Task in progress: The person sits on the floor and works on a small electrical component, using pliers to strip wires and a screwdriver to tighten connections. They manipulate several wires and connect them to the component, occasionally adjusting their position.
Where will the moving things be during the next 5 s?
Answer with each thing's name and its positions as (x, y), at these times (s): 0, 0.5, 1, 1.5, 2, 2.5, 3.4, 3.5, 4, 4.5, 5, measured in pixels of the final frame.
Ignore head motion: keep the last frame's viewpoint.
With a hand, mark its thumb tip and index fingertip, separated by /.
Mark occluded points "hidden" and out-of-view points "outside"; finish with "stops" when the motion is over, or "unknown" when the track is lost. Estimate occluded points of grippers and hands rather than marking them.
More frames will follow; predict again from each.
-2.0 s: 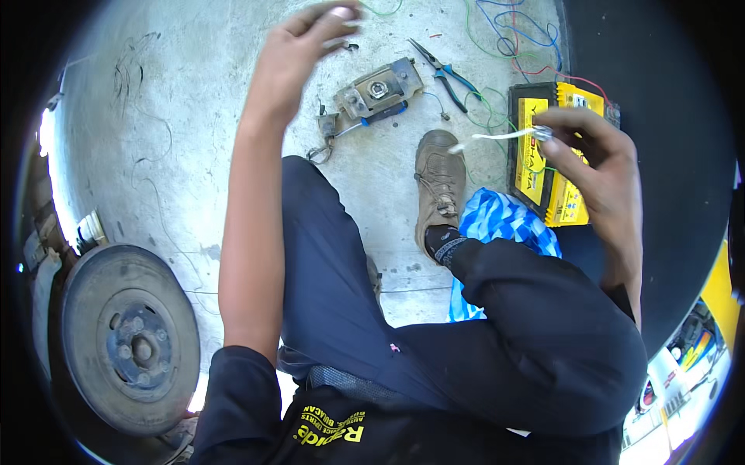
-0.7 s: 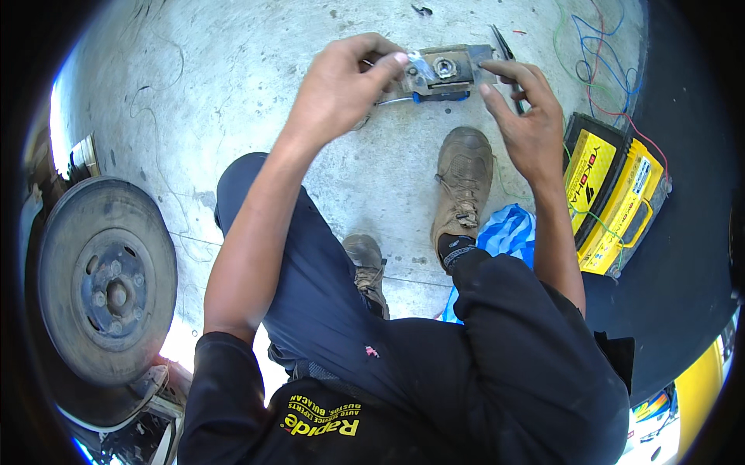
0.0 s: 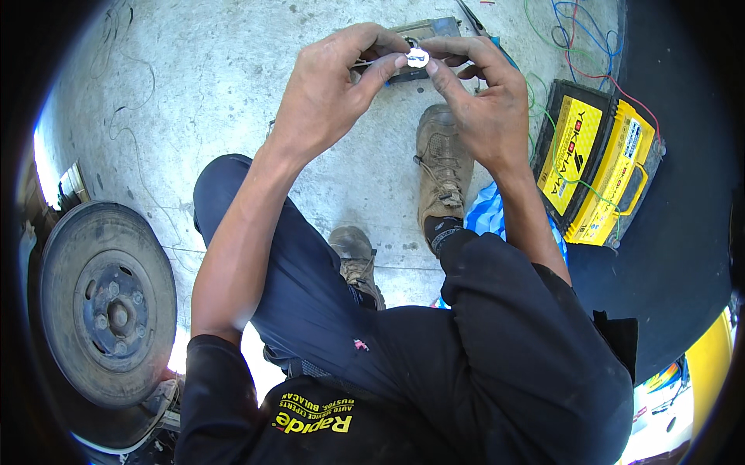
small halogen bulb with white wire: (417, 57) (420, 54) (413, 49) (349, 14) (405, 78) (401, 72) (417, 53) stops
rectangular metal lamp housing: (428, 35) (428, 35) (428, 35) (404, 52) (410, 56) (421, 52) stops
left hand: (405, 65)/(403, 49) (408, 63)/(405, 49) (400, 55)/(397, 42) (340, 18)/(336, 20) (400, 82)/(393, 64) (401, 75)/(391, 71) (410, 60)/(401, 47) stops
right hand: (433, 67)/(430, 46) (439, 64)/(437, 40) (450, 60)/(450, 26) (434, 71)/(417, 29) (437, 65)/(413, 24) (423, 105)/(419, 85) (450, 43)/(443, 36) (449, 43)/(442, 36) (448, 43)/(439, 34) (457, 47)/(445, 41) (446, 48)/(444, 45)

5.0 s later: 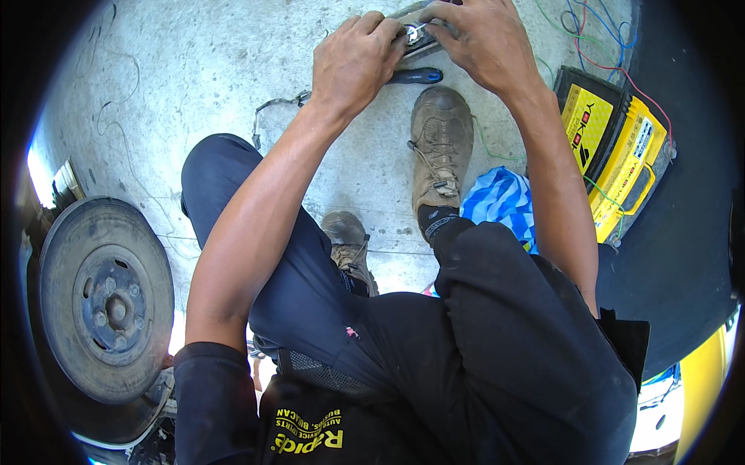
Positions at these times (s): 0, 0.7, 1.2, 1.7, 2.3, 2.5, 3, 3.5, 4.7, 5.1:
blue-handled needle-nose pliers: hidden (491, 21) (524, 19) (562, 25) outside (500, 5) (476, 14) (435, 16) (462, 6) (436, 17)
right hand: (442, 26)/(440, 22) (496, 41)/(508, 24) (521, 36)/(542, 30) (612, 31)/(606, 24) outside outside/(482, 5) (438, 23)/(444, 13) (416, 20)/(424, 18) outside outside

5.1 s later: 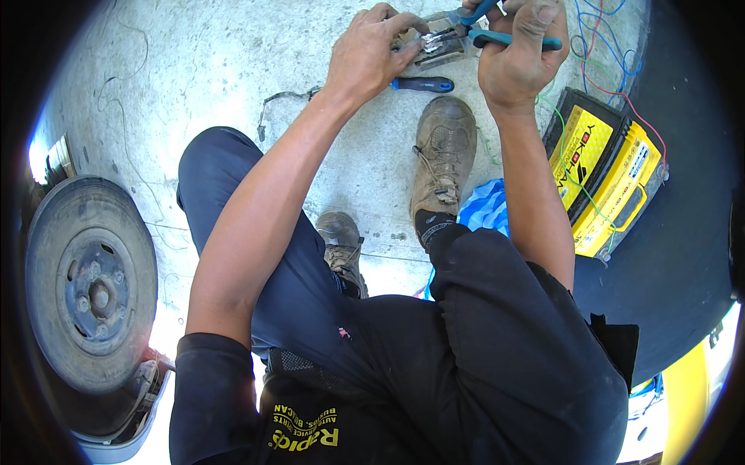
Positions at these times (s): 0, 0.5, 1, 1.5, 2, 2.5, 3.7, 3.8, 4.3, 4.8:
left hand: (419, 43)/(421, 30) (419, 46)/(419, 27) (417, 41)/(408, 22) stops
right hand: (550, 8)/(509, 8) outside outside outside (545, 1)/(503, 2) outside (537, 8)/outside (537, 10)/outside (541, 9)/outside (508, 1)/outside

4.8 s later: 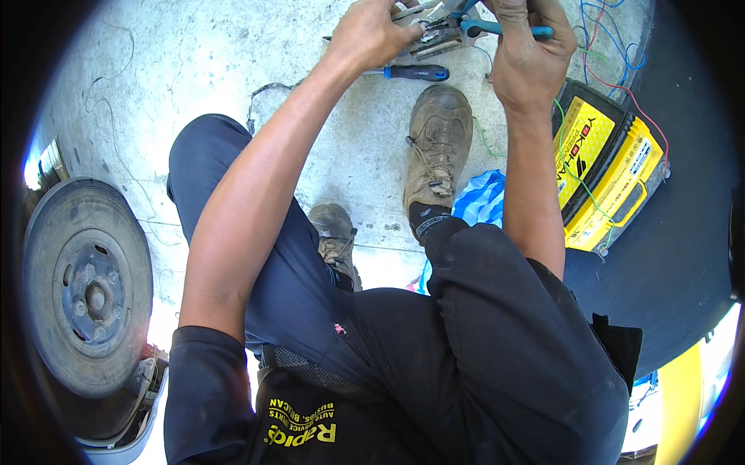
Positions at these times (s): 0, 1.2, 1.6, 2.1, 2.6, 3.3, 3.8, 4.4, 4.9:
small halogen bulb with white wire: (424, 26) hidden hidden hidden hidden (430, 32) (438, 31) stops
rectangular metal lamp housing: (431, 30) (433, 41) (432, 41) (434, 41) (432, 42) (440, 38) (443, 30) stops
blue-handled needle-nose pliers: (459, 21) (457, 41) (458, 41) (460, 44) (461, 45) (481, 54) (405, 124) (374, 90) (374, 90)
left hand: (419, 28)/(406, 10) (414, 26)/(411, 11) (415, 24)/(413, 10) (416, 24)/(411, 11) (415, 25)/(411, 11) (415, 26)/(409, 12) (425, 21)/(420, 6) (427, 28)/(421, 8) (415, 25)/(421, 12)
right hand: outside (497, 69)/(480, 33) (507, 71)/(483, 41) (503, 71)/(494, 38) (500, 71)/(494, 36) (506, 85)/(521, 39) (434, 142)/(440, 108) outside outside

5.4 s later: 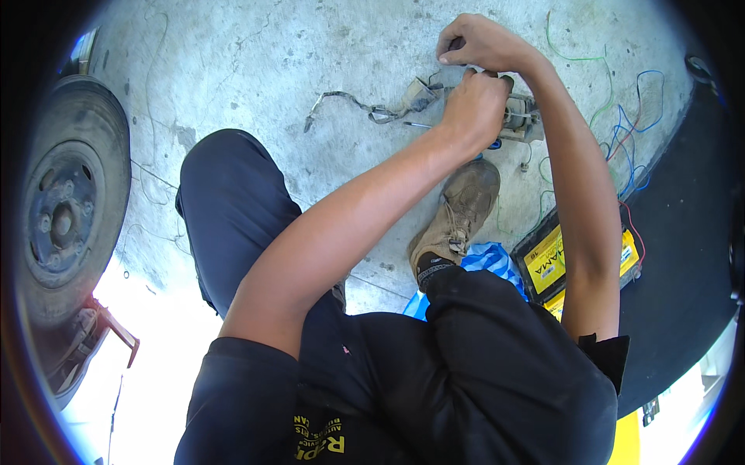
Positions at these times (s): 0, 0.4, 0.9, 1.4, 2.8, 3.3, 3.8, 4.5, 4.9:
rectangular metal lamp housing: (516, 117) (516, 120) (516, 121) (515, 120) (513, 120) (513, 121) (518, 125) (538, 140) (538, 140)
round metal socket cover with wire lead: (420, 94) (420, 94) (420, 94) (420, 94) (420, 94) (420, 94) (420, 94) (417, 96) (451, 94)
left hand: (493, 105)/(498, 96) (495, 104)/(498, 94) (495, 104)/(500, 91) (493, 100)/(502, 90) (493, 99)/(501, 90) (495, 100)/(503, 89) (493, 96)/(492, 96) (435, 84)/(437, 81) (447, 107)/(450, 98)
right hand: (445, 59)/(443, 52) (453, 72)/(447, 63) (449, 70)/(443, 61) (447, 74)/(442, 64) (442, 64)/(444, 62) (444, 64)/(444, 64) (509, 36)/(508, 38) (560, 163)/(560, 154) (495, 149)/(497, 139)

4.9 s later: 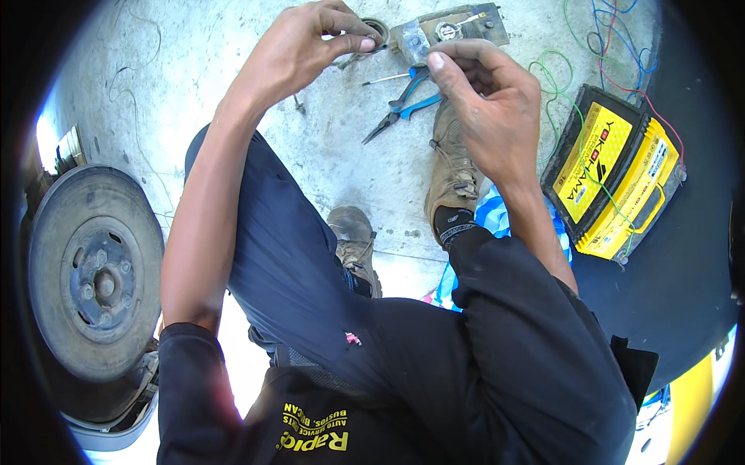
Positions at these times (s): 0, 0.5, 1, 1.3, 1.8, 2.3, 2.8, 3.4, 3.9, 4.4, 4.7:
round metal socket cover with wire lead: (368, 35) (379, 54) (386, 72) (391, 80) (409, 74) (418, 73) (406, 63) (433, 76) (443, 78) stops
left hand: (373, 48)/(376, 40) (397, 56)/(398, 45) (401, 47)/(401, 58) (413, 47)/(420, 66) (426, 40)/(419, 70) (433, 42)/(431, 68) (431, 56)/(434, 49) (438, 59)/(433, 51) (439, 63)/(436, 60) (450, 61)/(447, 52) (447, 62)/(441, 55)
right hand: (433, 64)/(436, 54) (409, 47)/(409, 39) (420, 44)/(420, 35) (423, 47)/(427, 36) (439, 47)/(447, 37) (447, 48)/(455, 38) (441, 50)/(450, 39) (452, 49)/(462, 42) (457, 51)/(461, 45) (467, 48)/(466, 43) (464, 49)/(463, 47)

